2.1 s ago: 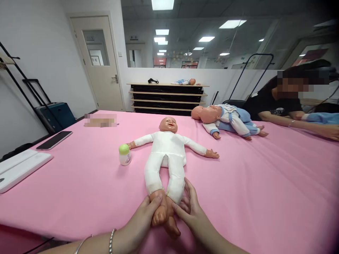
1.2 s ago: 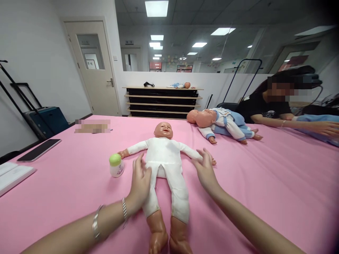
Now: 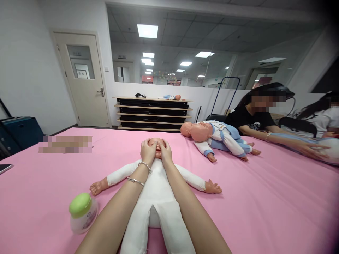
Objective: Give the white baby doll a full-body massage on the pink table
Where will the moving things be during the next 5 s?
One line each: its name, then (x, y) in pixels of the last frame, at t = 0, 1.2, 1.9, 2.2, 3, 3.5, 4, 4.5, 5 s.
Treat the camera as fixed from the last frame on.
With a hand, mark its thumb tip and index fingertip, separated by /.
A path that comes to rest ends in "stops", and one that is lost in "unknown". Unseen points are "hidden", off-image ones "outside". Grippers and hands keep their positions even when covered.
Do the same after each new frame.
left hand: (156, 142)/(151, 139) (154, 140)/(151, 138) (156, 140)/(151, 138) (152, 141)/(150, 139) (153, 141)/(151, 139) (151, 141)/(150, 139) (152, 142)/(150, 139) (152, 141)/(151, 139) (149, 143)/(151, 140)

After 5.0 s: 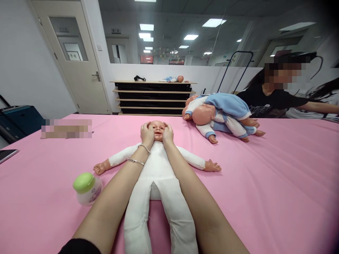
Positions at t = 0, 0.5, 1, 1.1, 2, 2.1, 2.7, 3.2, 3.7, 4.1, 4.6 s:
left hand: (149, 126)/(151, 123) (156, 132)/(150, 125) (155, 135)/(150, 126) (154, 135)/(151, 126) (153, 133)/(150, 126) (156, 135)/(151, 126) (158, 137)/(150, 126) (156, 134)/(151, 126) (155, 134)/(150, 126) (157, 135)/(150, 126) (151, 131)/(149, 125)
right hand: (165, 128)/(163, 123) (160, 128)/(164, 123) (161, 132)/(164, 125) (162, 132)/(164, 125) (163, 130)/(164, 125) (162, 131)/(164, 126) (159, 135)/(164, 126) stops

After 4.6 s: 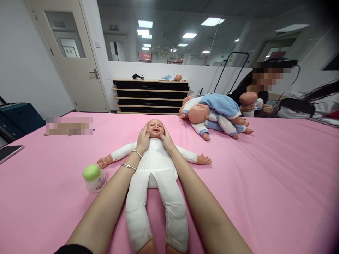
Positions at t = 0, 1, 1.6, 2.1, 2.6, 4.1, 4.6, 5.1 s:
baby doll in white bodysuit: (154, 164) (152, 173) (152, 173) (152, 173) (152, 173) (152, 173) (152, 173) (152, 163)
small bottle with green cap: (94, 178) hidden (146, 183) (132, 182) (98, 171) stops
left hand: (150, 129)/(147, 123) (114, 174)/(101, 153) (148, 197)/(161, 195) (132, 190)/(140, 178) (106, 167)/(89, 154) (161, 248)/(175, 224) (146, 228)/(161, 212) (152, 156)/(154, 146)
right hand: (158, 131)/(162, 124) (177, 160)/(171, 153) (168, 174)/(145, 173) (166, 176)/(146, 174) (164, 180)/(151, 176) unknown

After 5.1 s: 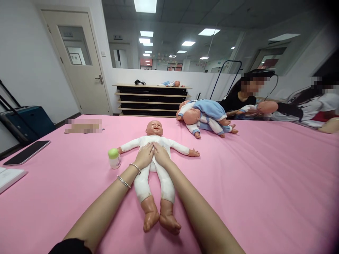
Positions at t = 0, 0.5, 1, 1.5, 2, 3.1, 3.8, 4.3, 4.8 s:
left hand: (153, 147)/(155, 141) (153, 150)/(155, 141) (153, 151)/(155, 143) (152, 151)/(150, 142) (153, 151)/(149, 143) (152, 151)/(148, 142) (153, 151)/(154, 143) (153, 152)/(155, 145) (152, 151)/(152, 144)
right hand: (154, 147)/(150, 139) (154, 151)/(151, 141) (155, 150)/(152, 143) (157, 149)/(162, 142) (157, 150)/(159, 143) (160, 150)/(164, 143) (157, 152)/(153, 144) (158, 151)/(156, 143) (159, 151)/(158, 144)

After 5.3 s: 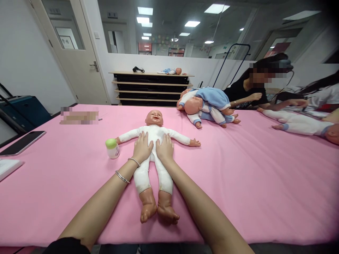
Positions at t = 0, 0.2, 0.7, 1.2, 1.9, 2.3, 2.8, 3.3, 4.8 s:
left hand: (151, 141)/(149, 133) (152, 142)/(153, 132) (152, 142)/(153, 134) (151, 141)/(148, 131) (151, 140)/(150, 132) (152, 141)/(152, 132) (153, 141)/(151, 132) (151, 140)/(151, 133) (153, 131)/(151, 126)
right hand: (159, 140)/(162, 133) (158, 141)/(156, 133) (157, 141)/(157, 134) (159, 140)/(162, 132) (158, 140)/(160, 131) (156, 141)/(155, 133) (158, 138)/(160, 132) (157, 141)/(156, 133) (154, 132)/(158, 127)

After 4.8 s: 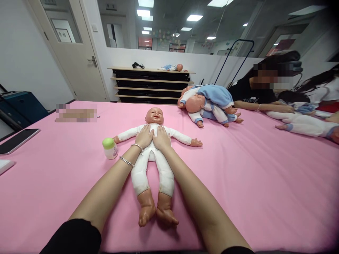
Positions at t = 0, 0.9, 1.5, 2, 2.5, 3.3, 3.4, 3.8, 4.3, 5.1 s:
left hand: (153, 129)/(151, 124) (138, 134)/(139, 126) (128, 136)/(124, 125) (132, 137)/(129, 126) (132, 137)/(130, 127) (137, 135)/(138, 127) (134, 136)/(135, 128) (137, 135)/(138, 128) (136, 135)/(137, 128) (132, 137)/(129, 126)
right hand: (154, 131)/(158, 125) (170, 135)/(168, 128) (178, 134)/(185, 128) (175, 135)/(180, 129) (176, 135)/(182, 130) (171, 135)/(171, 129) (173, 135)/(176, 131) (171, 135)/(171, 130) (171, 135)/(171, 130) (173, 135)/(178, 129)

